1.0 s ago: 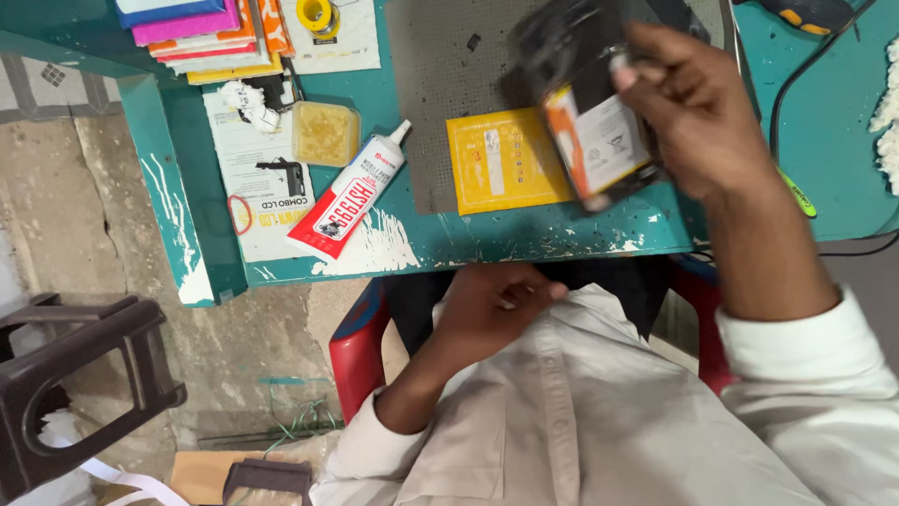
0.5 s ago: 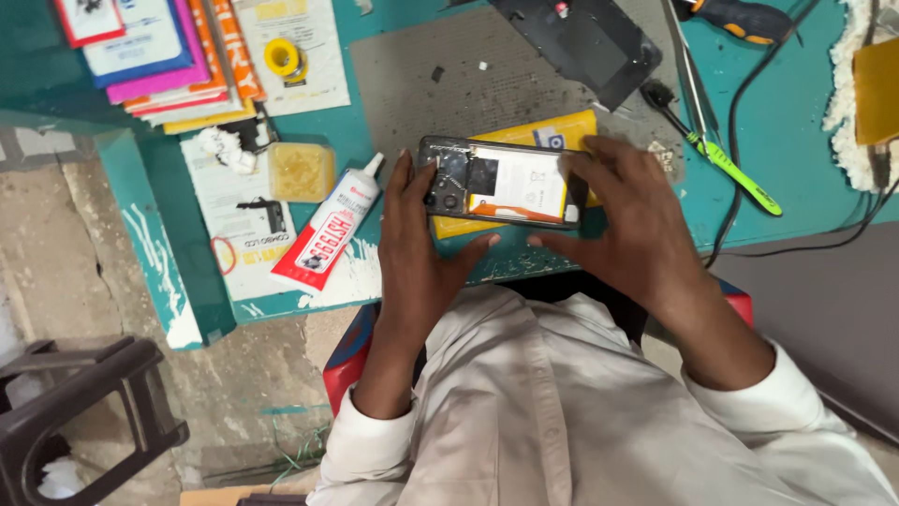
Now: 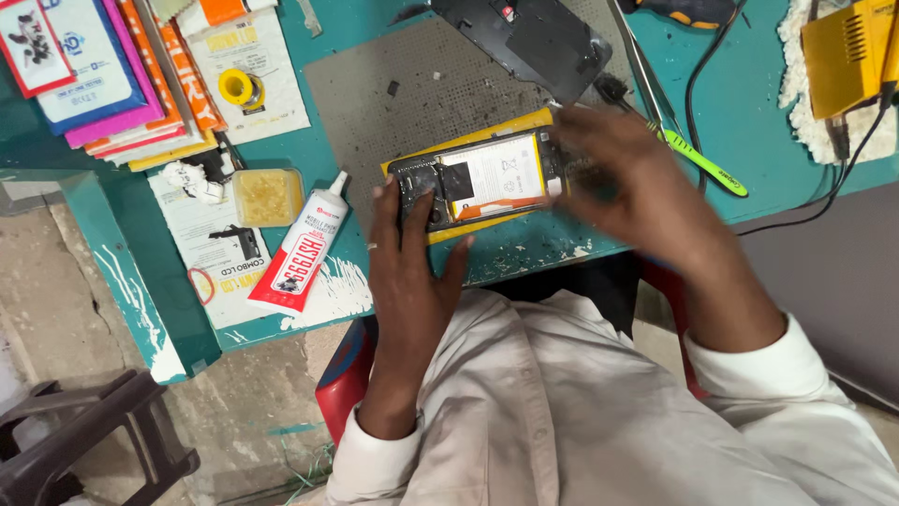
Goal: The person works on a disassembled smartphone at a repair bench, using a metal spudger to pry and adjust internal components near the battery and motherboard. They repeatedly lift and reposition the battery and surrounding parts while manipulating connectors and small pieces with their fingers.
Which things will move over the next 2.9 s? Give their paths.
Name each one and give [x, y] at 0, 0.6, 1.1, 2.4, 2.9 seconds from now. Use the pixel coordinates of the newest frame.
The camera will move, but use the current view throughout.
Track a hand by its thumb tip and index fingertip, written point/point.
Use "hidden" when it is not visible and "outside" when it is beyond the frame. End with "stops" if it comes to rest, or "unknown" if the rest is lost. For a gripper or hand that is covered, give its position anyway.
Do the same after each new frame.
black and orange screwdriver: [685, 8] outside [707, 56] [722, 122] [708, 102]
left hand: [460, 237]/[425, 191] [414, 187]/[409, 177] [465, 73]/[462, 42] [505, 28]/[494, 29] outside
right hand: [568, 178]/[574, 119] [706, 27]/outside [744, 86]/[759, 74] [741, 139]/[756, 136] [717, 131]/[743, 111]

